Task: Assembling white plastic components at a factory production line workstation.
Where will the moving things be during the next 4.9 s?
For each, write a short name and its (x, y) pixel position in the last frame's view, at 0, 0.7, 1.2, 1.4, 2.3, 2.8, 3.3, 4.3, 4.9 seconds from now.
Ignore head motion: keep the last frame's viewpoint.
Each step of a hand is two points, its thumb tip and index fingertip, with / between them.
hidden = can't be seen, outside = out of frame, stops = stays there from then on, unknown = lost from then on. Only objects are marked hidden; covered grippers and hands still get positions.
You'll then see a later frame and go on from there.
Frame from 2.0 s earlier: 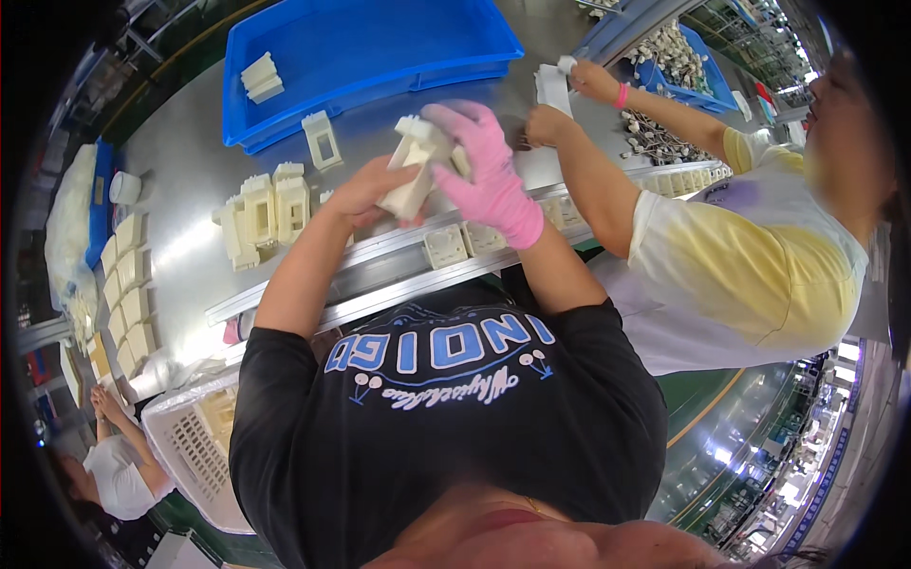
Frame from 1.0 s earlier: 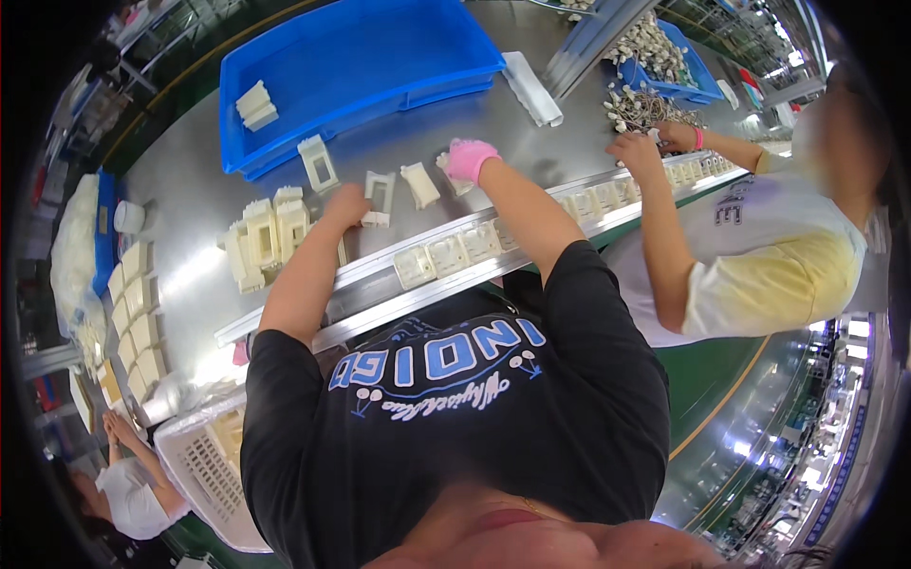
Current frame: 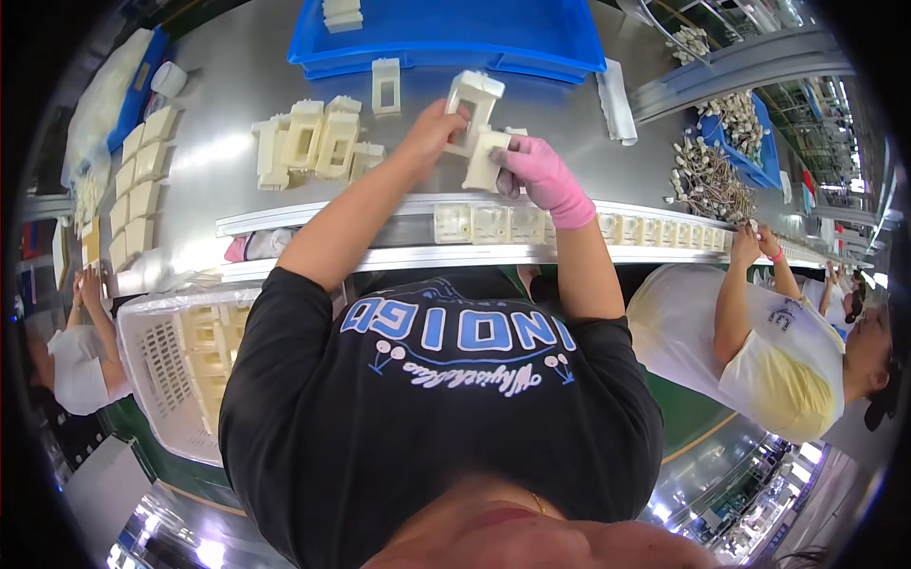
white plastic housing frame: (471, 111) (483, 128) (478, 169) (432, 221) (417, 226) stops
white plastic housing frame: (366, 158) (366, 158) (366, 158) (367, 162) (371, 173) (419, 97) (467, 116) (471, 129) (373, 221)
cream plastic insert block: (485, 159) (483, 139) (483, 139) (483, 139) (480, 144) (484, 127) (478, 132) (483, 147) (483, 147)
left hand: (463, 120)/(465, 106) (468, 120)/(479, 115) (482, 167)/(489, 165) (431, 180)/(443, 163) (376, 153)/(380, 150) (411, 91)/(407, 58) (462, 111)/(464, 114) (476, 136)/(480, 130) (354, 211)/(360, 190)
right hand: (497, 152)/(492, 161) (483, 147)/(499, 119) (499, 154)/(495, 118) (434, 199)/(430, 181) (478, 152)/(488, 132) (488, 125)/(481, 112) (486, 130)/(485, 131) (507, 121)/(505, 92) (366, 186)/(379, 172)

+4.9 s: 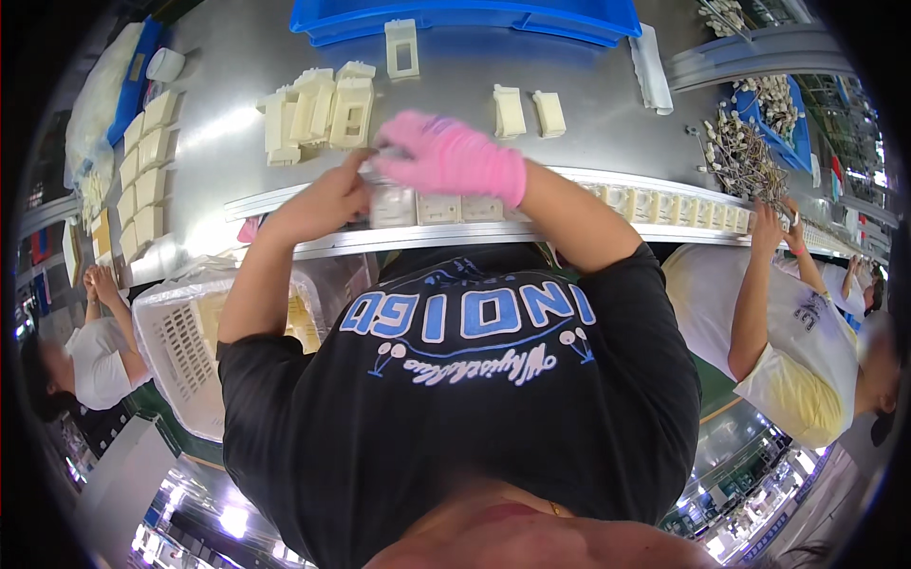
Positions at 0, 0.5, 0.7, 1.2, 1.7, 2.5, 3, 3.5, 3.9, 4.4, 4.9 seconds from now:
white plastic housing frame: (401, 50) (409, 47) (414, 51) (405, 59) (409, 62) (469, 78) (440, 157) (331, 195) (383, 199) stops
cream plastic insert block: (508, 111) (504, 103) (499, 97) (488, 92) (461, 94) (471, 90) (488, 100) (503, 109) stops
left hand: (371, 186)/(377, 161) (408, 38)/(400, 15) (400, 52)/(401, 22) (390, 56)/(389, 38) (412, 44)/(415, 55) (458, 74)/(472, 65) (450, 145)/(460, 141) (318, 172)/(323, 164) (359, 189)/(349, 160) (364, 186)/(346, 159) (367, 181)/(349, 158)
right hand: (383, 159)/(396, 142) (500, 114)/(511, 103) (489, 116)/(497, 94) (486, 123)/(494, 94) (481, 88)/(481, 97) (474, 103)/(481, 65) (477, 139)/(460, 103) (328, 211)/(343, 185) (400, 209)/(403, 182) (400, 206)/(405, 187) (405, 203)/(412, 185)

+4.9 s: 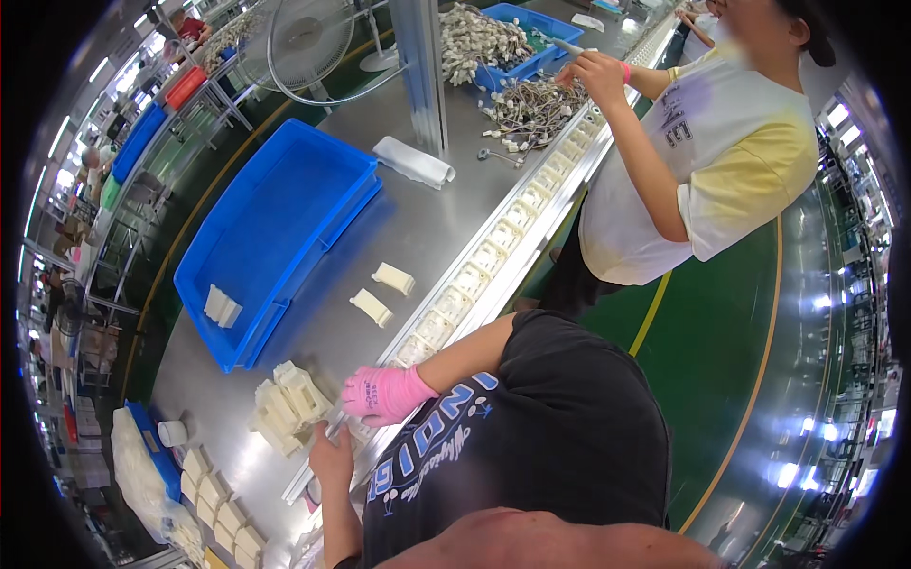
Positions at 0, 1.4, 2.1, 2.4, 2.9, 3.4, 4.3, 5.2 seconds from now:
white plastic housing frame: (356, 425) (433, 332) stops
white plastic housing frame: hidden (298, 394) (302, 385) (297, 338) (353, 297) (343, 304) (388, 366) (416, 355)
white plastic housing frame: hidden hidden hidden hidden (289, 388) (289, 388) (289, 388) (279, 331)
left hand: (344, 427)/(325, 422) (394, 339)/(377, 321) (285, 376)/(282, 360) (277, 327)/(265, 314) (345, 298)/(347, 295) (336, 308)/(339, 292) (376, 336)/(385, 322) (267, 326)/(250, 304)
right hand: (370, 421)/(364, 409) (407, 263)/(404, 252) (401, 293)/(387, 278) (383, 286)/(375, 270) (368, 305)/(374, 308) (360, 307)/(346, 281) (392, 342)/(372, 338) (398, 286)/(394, 270)

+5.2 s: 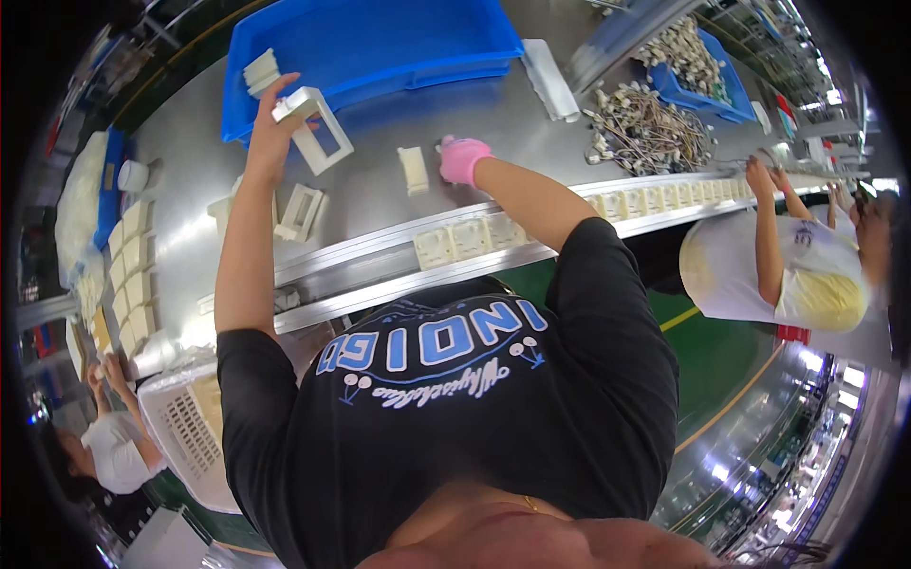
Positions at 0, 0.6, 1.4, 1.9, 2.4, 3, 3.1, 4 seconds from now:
white plastic housing frame: (315, 129) (394, 148) (401, 151) (390, 257) (398, 259) stops
white plastic housing frame: (300, 212) (300, 212) (300, 212) (322, 214) (340, 215) (359, 152) (362, 153) (366, 146)
cream plastic insert block: (413, 169) (405, 157) (407, 164) (409, 168) (409, 168) (404, 158) (398, 161) (373, 158)
left hand: (304, 117)/(304, 84) (388, 140)/(393, 137) (395, 144)/(406, 137) (367, 197)/(378, 187) (337, 207)/(338, 206) (353, 142)/(355, 138) (358, 142)/(362, 139) (355, 143)/(370, 127)
right hand: (451, 169)/(457, 152) (403, 152)/(410, 144) (409, 168)/(397, 134) (374, 242)/(369, 227) (410, 159)/(419, 147) (416, 135)/(416, 136) (410, 138)/(411, 141) (384, 160)/(387, 127)

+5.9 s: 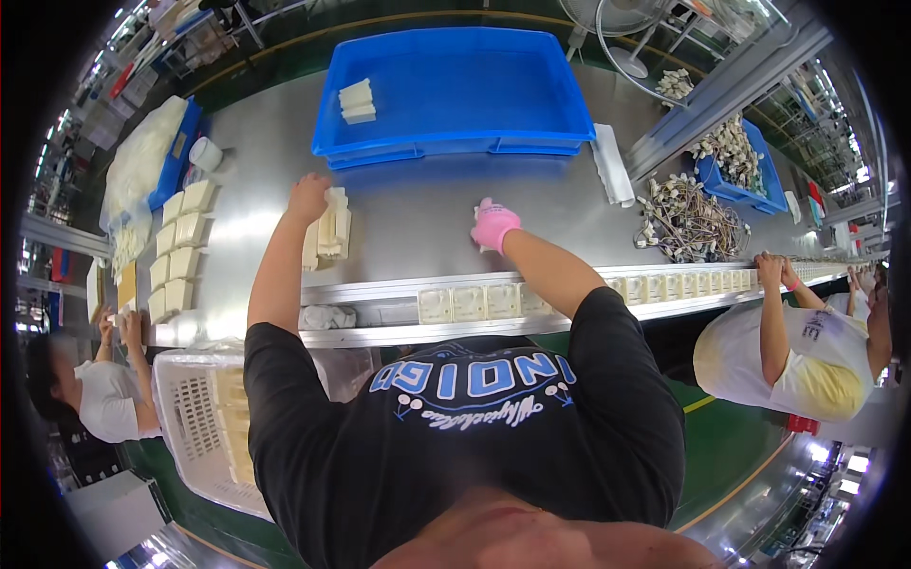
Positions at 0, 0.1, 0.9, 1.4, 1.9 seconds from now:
white plastic housing frame: (315, 220) (328, 212) (435, 199) (444, 195) (449, 207)
cream plastic insert block: (481, 223) (483, 217) (461, 222) (449, 206) hidden
left hand: (318, 197)/(327, 187) (318, 192)/(326, 183) (432, 189)/(435, 190) (434, 194)/(444, 184) (450, 203)/(449, 191)
right hand: (478, 227)/(490, 211) (482, 223)/(492, 205) (469, 213)/(472, 218) (456, 214)/(463, 183) (460, 232)/(448, 196)

